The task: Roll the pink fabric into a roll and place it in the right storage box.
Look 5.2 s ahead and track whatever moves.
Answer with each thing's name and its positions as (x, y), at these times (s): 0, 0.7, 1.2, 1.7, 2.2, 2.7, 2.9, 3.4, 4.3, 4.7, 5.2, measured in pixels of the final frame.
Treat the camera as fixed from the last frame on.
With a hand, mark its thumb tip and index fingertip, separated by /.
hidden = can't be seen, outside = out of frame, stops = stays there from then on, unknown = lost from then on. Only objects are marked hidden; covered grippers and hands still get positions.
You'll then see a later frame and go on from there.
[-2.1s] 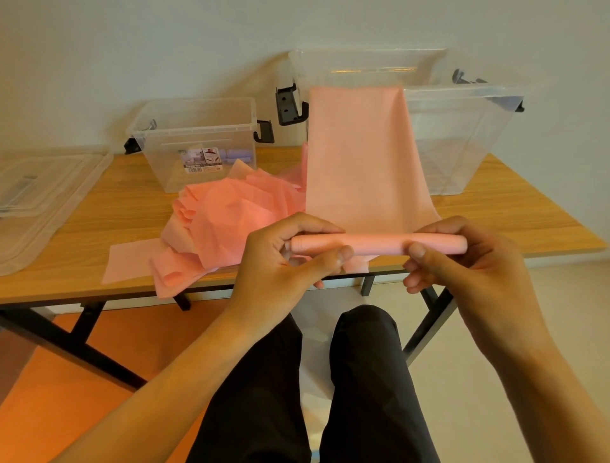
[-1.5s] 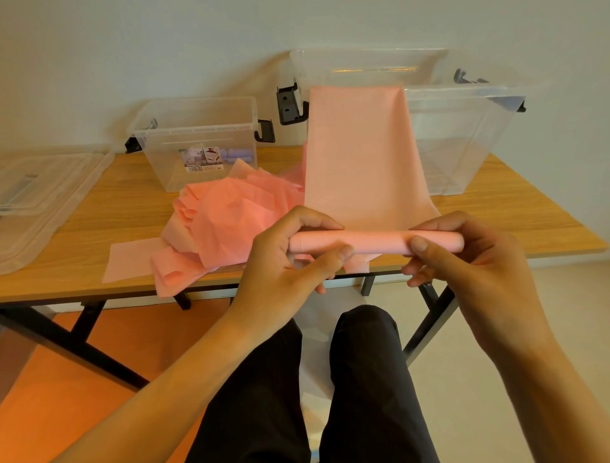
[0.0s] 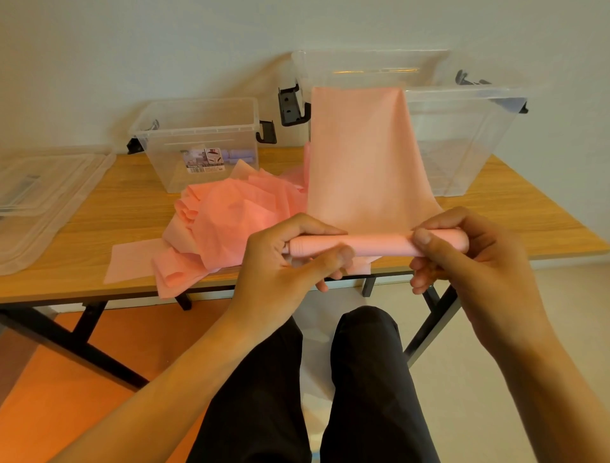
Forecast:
left hand: (345, 251)/(344, 235) (343, 242)/(336, 232) (340, 243)/(338, 236) (343, 241)/(330, 232) (342, 246)/(331, 242) (336, 248)/(336, 237) (345, 262)/(344, 234) (340, 251)/(339, 232) (338, 249)/(338, 229) (338, 245)/(337, 233) (349, 253)/(342, 240)
right hand: (423, 236)/(415, 230) (416, 246)/(407, 233) (419, 244)/(412, 228) (411, 251)/(404, 238) (410, 250)/(400, 237) (409, 250)/(405, 238) (422, 237)/(408, 237) (418, 242)/(408, 242) (415, 251)/(412, 230) (419, 249)/(412, 233) (424, 244)/(420, 212)

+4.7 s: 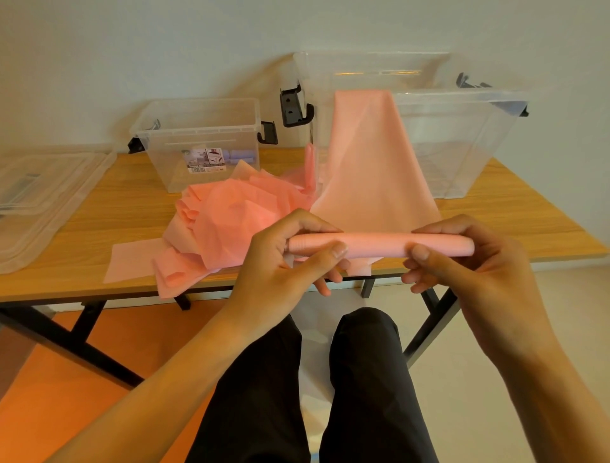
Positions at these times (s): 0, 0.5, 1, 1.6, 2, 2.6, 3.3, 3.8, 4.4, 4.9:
pink fabric strip being rolled: (380, 244) (388, 244) (397, 241) (395, 237) (394, 237) (388, 241) (384, 236) (386, 236) (386, 241) (380, 241)
left hand: (340, 247)/(338, 234) (351, 254)/(344, 242) (353, 253)/(357, 235) (351, 247)/(357, 234) (349, 247)/(356, 234) (350, 252)/(350, 224) (342, 246)/(343, 238) (344, 250)/(348, 236) (348, 257)/(350, 232) (344, 243)/(342, 228)
right hand: (420, 251)/(414, 235) (426, 246)/(422, 215) (439, 238)/(430, 224) (432, 242)/(432, 217) (434, 239)/(431, 212) (428, 238)/(429, 241) (423, 237)/(421, 216) (419, 231)/(421, 217) (423, 246)/(428, 226) (427, 236)/(417, 235)

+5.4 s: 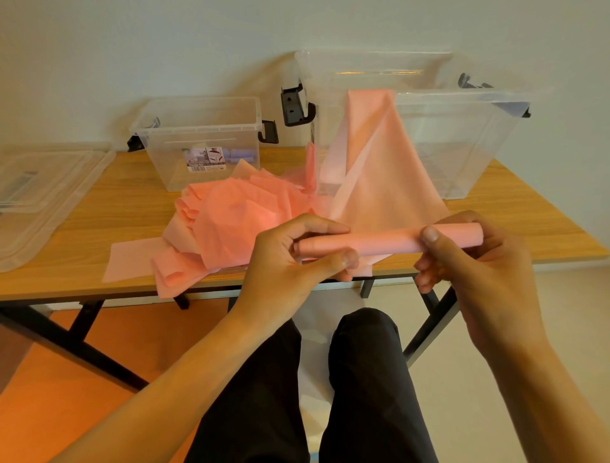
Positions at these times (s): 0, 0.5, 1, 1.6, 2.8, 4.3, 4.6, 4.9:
pink fabric strip being rolled: (389, 242) (388, 239) (387, 246) (386, 250) hidden (438, 15) (424, 54) (436, 20)
left hand: (352, 256)/(347, 231) (349, 257)/(348, 229) (350, 255)/(350, 228) (350, 256)/(354, 243) unknown
right hand: (432, 231)/(424, 233) (428, 234)/(426, 236) (424, 239)/(424, 241) (422, 239)/(420, 234) unknown

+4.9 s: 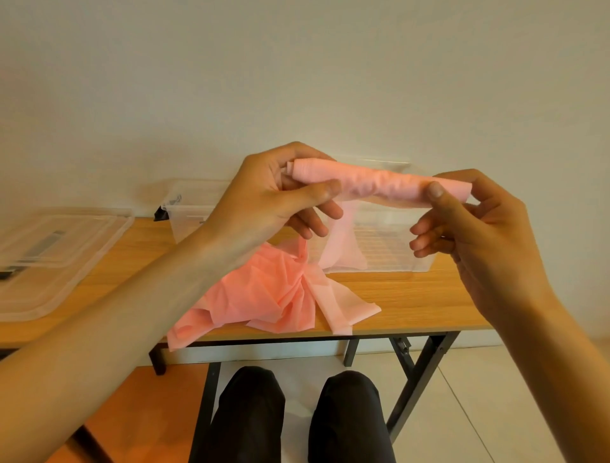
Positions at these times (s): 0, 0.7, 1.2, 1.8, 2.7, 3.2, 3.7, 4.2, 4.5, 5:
pink fabric strip being rolled: (379, 183) (357, 285) (351, 316) (350, 314) (349, 320) (346, 316) (345, 320) stops
left hand: (335, 185)/(337, 175) (311, 286)/(315, 280) (312, 317)/(322, 302) (312, 319)/(317, 299) (316, 321)/(322, 310) (314, 323)/(319, 312) (312, 327)/(313, 315) (313, 324)/(318, 313) (319, 336)/(324, 312) (319, 338)/(322, 317)
right hand: (437, 188)/(420, 184) (413, 284)/(394, 285) (393, 322)/(380, 307) (384, 323)/(379, 306) (380, 325)/(377, 306) (376, 325)/(374, 306) (375, 325)/(370, 310) (375, 329)/(371, 311) (377, 325)/(372, 315) (378, 319)/(372, 318)

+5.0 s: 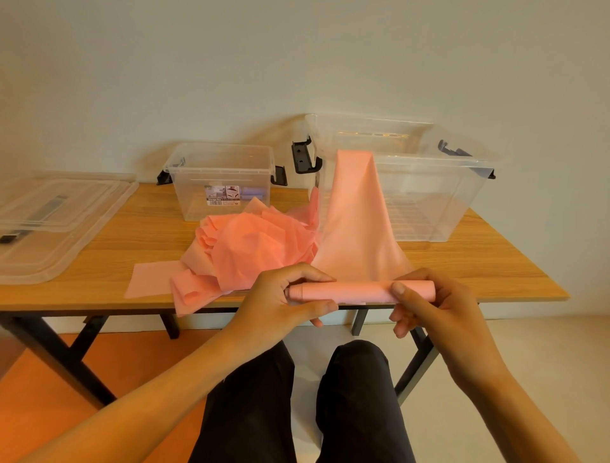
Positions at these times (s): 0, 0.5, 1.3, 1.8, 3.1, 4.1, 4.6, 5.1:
pink fabric strip being rolled: (362, 291) (359, 292) (359, 293) (356, 296) (354, 295) (356, 297) (361, 287) (376, 194)
left hand: (332, 307)/(335, 285) (330, 297)/(335, 283) (330, 309)/(336, 282) (324, 299)/(331, 288) (324, 303)/(331, 286) (329, 300)/(333, 287) (331, 294)/(334, 274) (335, 199)/(339, 193)
right hand: (398, 288)/(390, 287) (392, 292)/(385, 283) (392, 291)/(387, 289) (387, 301)/(382, 286) (384, 300)/(377, 289) (385, 304)/(381, 288) (390, 297)/(386, 277) (421, 191)/(407, 196)

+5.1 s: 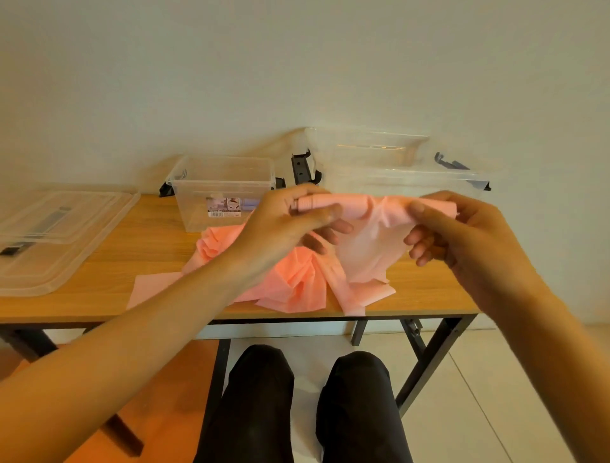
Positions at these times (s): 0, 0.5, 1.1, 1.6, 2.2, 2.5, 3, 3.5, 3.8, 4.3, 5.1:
pink fabric strip being rolled: (375, 209) (394, 77) (384, 77) (389, 75) (399, 87) (396, 89) (383, 103) (380, 96) (381, 96) (380, 98) (378, 85)
left hand: (334, 213)/(338, 207) (349, 51)/(354, 79) (343, 70)/(347, 70) (346, 65)/(350, 68) (353, 114)/(348, 120) (343, 109)/(335, 116) (333, 92)/(340, 101) (334, 93)/(324, 94) (334, 97)/(326, 97) (324, 96)/(328, 103) (325, 94)/(330, 69)
right hand: (418, 207)/(405, 211) (453, 69)/(446, 68) (431, 75)/(420, 76) (435, 70)/(424, 71) (443, 71)/(438, 68) (438, 76)/(433, 72) (430, 95)/(413, 102) (430, 77)/(413, 96) (424, 83)/(411, 99) (421, 83)/(416, 95) (429, 75)/(430, 72)

